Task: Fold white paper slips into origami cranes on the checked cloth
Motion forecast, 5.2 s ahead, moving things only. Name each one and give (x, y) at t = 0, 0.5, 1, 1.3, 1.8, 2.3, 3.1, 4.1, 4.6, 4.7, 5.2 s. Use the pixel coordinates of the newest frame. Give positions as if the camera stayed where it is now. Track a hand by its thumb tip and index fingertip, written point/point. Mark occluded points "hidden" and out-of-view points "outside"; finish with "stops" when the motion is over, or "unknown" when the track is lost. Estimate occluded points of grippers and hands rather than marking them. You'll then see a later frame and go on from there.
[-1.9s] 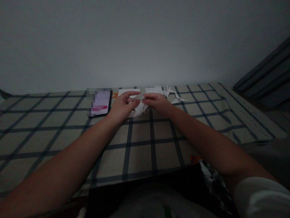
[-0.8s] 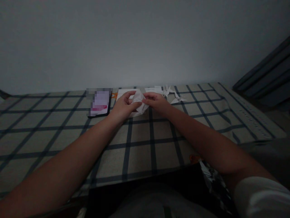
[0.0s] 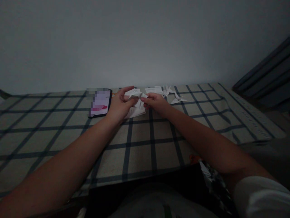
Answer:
partly folded white paper: (137, 99) (137, 99) (137, 99) (137, 99) (137, 99) (137, 100) (137, 100) (138, 104) (141, 107) (141, 107) (141, 110)
left hand: (139, 99)/(134, 88) (139, 99)/(134, 88) (138, 97)/(132, 86) (138, 98)/(132, 86) (139, 99)/(131, 86) (139, 99)/(130, 85) (138, 97)/(128, 84) (142, 104)/(141, 96) (139, 98)/(139, 97) (139, 97)/(138, 94) (141, 100)/(140, 101)
right hand: (140, 99)/(143, 102) (139, 101)/(145, 107) (138, 102)/(143, 107) (138, 102)/(143, 107) (138, 102)/(142, 108) (138, 104)/(143, 110) (138, 105)/(142, 110) (141, 101)/(139, 99) (141, 101)/(143, 103) (141, 101)/(142, 104) (140, 102)/(141, 105)

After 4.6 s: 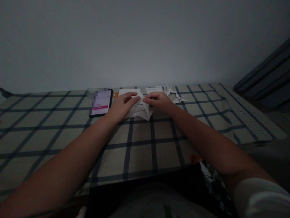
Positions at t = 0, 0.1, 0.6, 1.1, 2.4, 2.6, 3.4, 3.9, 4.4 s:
partly folded white paper: (142, 107) (142, 107) (142, 110) (142, 112) (141, 110) (140, 108) (140, 103) (140, 102) (141, 103)
left hand: (140, 98)/(140, 97) (140, 97)/(139, 94) (142, 100)/(141, 101) (142, 99)/(139, 100) (140, 98)/(138, 99) (140, 96)/(138, 98) (141, 100)/(140, 100) stops

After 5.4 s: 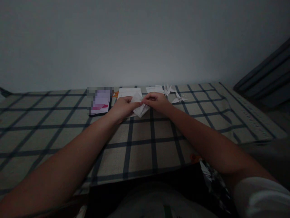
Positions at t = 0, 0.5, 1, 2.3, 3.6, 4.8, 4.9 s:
partly folded white paper: (140, 105) (140, 107) (141, 109) (138, 102) (139, 102) (144, 97) (143, 95)
left hand: (143, 104)/(140, 104) (144, 107)/(141, 107) (146, 106)/(143, 109) (142, 99)/(140, 100) (140, 98)/(137, 97) (137, 93)/(141, 94) (138, 94)/(141, 95)
right hand: (142, 101)/(143, 102) (141, 100)/(142, 102) (142, 101)/(143, 102) (141, 98)/(144, 99) (140, 103)/(139, 92) (146, 92)/(147, 93) (146, 92)/(148, 93)

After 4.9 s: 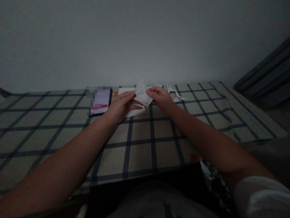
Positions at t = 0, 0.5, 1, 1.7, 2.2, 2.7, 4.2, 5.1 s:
partly folded white paper: (143, 94) (143, 100) (143, 102) (143, 101) (142, 102) (143, 107) (139, 113) (139, 115)
left hand: (137, 93)/(140, 94) (144, 99)/(143, 100) (144, 99)/(139, 101) (143, 97)/(141, 100) (143, 98)/(139, 101) (145, 102)/(141, 104) (143, 101)/(141, 104) (145, 104)/(142, 107)
right hand: (145, 92)/(148, 93) (144, 95)/(147, 96) (142, 96)/(146, 98) (143, 97)/(147, 98) (142, 98)/(147, 99) (144, 97)/(146, 100) (142, 97)/(143, 100) (142, 98)/(145, 103)

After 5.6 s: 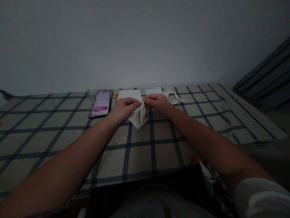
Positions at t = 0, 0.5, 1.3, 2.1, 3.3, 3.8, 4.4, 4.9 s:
partly folded white paper: (139, 116) (141, 116) (144, 107) (141, 103) stops
left hand: (142, 103)/(141, 106) (143, 103)/(141, 106) (145, 105)/(142, 105) (142, 100)/(138, 102) (143, 103)/(140, 93) (143, 104)/(141, 94) (142, 101)/(138, 102) (143, 101)/(139, 98)
right hand: (142, 100)/(144, 103) (142, 99)/(145, 103) (145, 95)/(146, 96) (142, 100)/(144, 102) (142, 100)/(146, 101) (142, 100)/(147, 101) (141, 100)/(143, 103) (142, 100)/(143, 102)

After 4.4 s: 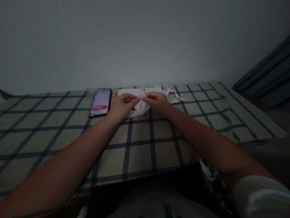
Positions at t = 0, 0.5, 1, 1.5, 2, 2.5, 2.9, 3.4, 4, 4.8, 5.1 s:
left hand: (142, 100)/(137, 101) (142, 100)/(139, 97) (143, 102)/(140, 95) (142, 100)/(138, 101) (143, 104)/(140, 96) (144, 106)/(140, 95) (145, 107)/(141, 94) (145, 106)/(141, 93) (145, 107)/(142, 93) (147, 110)/(143, 92) (145, 105)/(140, 89)
right hand: (141, 98)/(143, 102) (142, 99)/(143, 100) (141, 100)/(142, 100) (141, 100)/(142, 102) (143, 98)/(143, 99) (141, 96)/(145, 98) (142, 95)/(146, 97) (144, 94)/(147, 96) (144, 94)/(146, 95) (142, 96)/(145, 97) (141, 98)/(144, 100)

